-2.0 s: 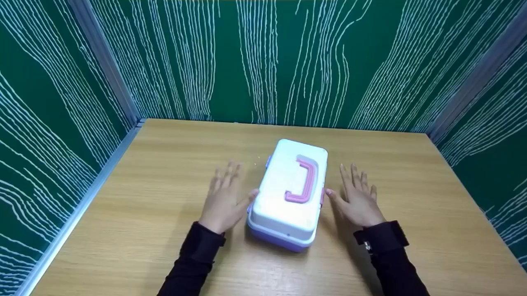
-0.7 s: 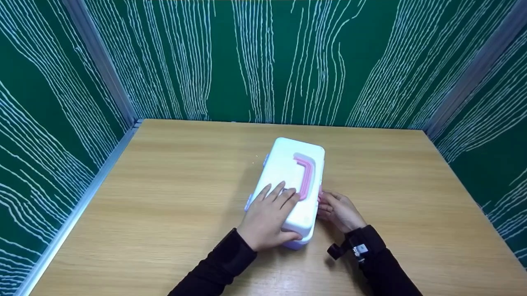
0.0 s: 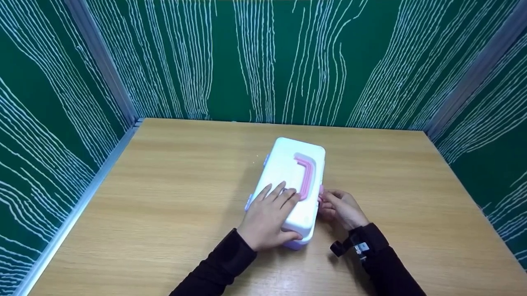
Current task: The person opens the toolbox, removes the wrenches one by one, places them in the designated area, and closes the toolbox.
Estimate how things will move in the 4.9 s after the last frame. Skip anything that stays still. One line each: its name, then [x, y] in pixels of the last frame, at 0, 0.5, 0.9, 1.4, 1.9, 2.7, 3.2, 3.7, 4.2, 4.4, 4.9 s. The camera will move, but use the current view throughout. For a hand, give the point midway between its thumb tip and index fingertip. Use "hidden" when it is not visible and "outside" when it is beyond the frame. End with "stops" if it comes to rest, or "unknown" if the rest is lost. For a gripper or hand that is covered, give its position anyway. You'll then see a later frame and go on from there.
purple toolbox with white lid: [286, 193] [286, 193] [286, 193] [286, 193] [286, 193] [286, 194] [286, 193] [283, 189] [280, 186] stops
left hand: [311, 214] [310, 214] [310, 215] [310, 215] [311, 214] [320, 221] [322, 228] [317, 210] [306, 197] [299, 190] [263, 168]

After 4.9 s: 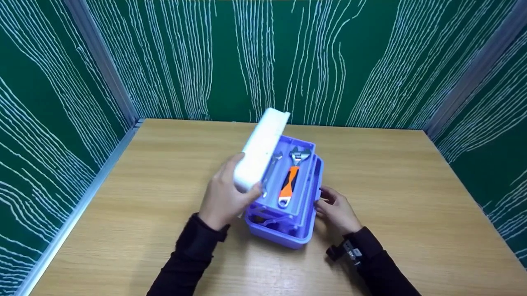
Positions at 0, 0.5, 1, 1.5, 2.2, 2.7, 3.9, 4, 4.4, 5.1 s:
purple toolbox with white lid: [280, 184] [272, 181] [264, 182] [257, 186] stops
silver open-ended wrench: [271, 171] [271, 171] [271, 171] [271, 171] [271, 171] [271, 171] [219, 163] [218, 163] [219, 163] [214, 160]
left hand: [263, 167] [238, 162] [214, 162] [208, 174] [207, 192] [199, 181] [231, 156] [230, 160] stops

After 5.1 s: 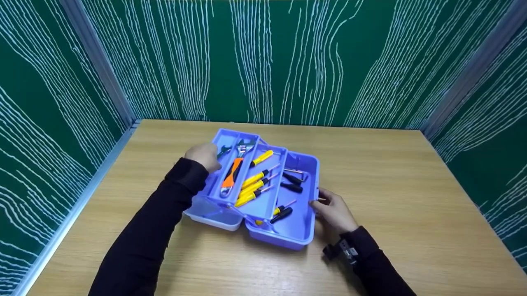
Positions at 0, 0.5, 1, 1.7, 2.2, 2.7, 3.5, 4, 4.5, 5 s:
silver open-ended wrench: [211, 162] [200, 158] [246, 157] [292, 179] [306, 177] [341, 168] [361, 178] [356, 185] [352, 188] [348, 192]
left hand: [228, 163] [217, 153] [256, 155] [299, 184] [285, 178] [221, 157] [210, 165] stops
right hand: [322, 193] [330, 186] [325, 171] [298, 183] [316, 177] [350, 168] [366, 173] [361, 183] [365, 189] [361, 198]

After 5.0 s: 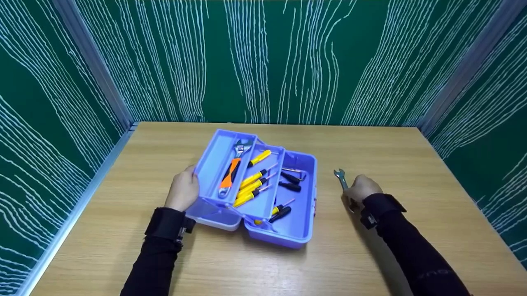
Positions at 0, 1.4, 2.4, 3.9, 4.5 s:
orange-handled adjustable wrench: [233, 168] [233, 168] [233, 168] [234, 165] [224, 158]
left hand: [208, 166] [208, 167] [224, 152] [246, 170] [245, 160]
right hand: [358, 196] [320, 183] [318, 187] stops

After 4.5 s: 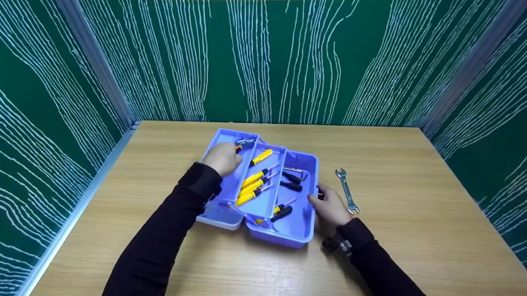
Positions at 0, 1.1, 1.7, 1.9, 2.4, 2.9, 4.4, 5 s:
orange-handled adjustable wrench: [226, 157] [263, 152] [298, 173] [297, 176] [308, 176] [342, 170] [387, 179] [382, 185]
left hand: [247, 159] [275, 151] [305, 177] [305, 180] [299, 180] [240, 158] [211, 169] [211, 169]
right hand: [319, 188] [319, 163] [304, 172] [303, 174] [316, 169] [351, 162] [392, 171] [388, 178]

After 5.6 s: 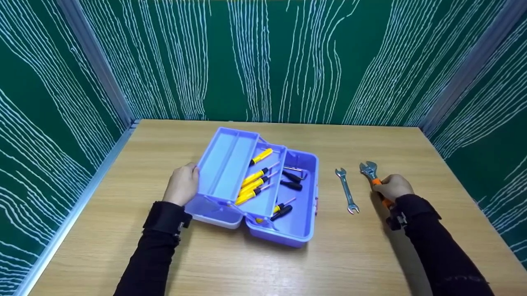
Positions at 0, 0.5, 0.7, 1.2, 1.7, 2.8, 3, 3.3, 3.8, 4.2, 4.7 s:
left hand: [211, 169] [211, 166] [211, 167] [211, 168] [211, 167] [197, 179] [206, 190] [211, 191] [208, 188] [206, 185] [209, 168]
right hand: [388, 188] [386, 192] [386, 192] [374, 169] [333, 175] [322, 183] stops

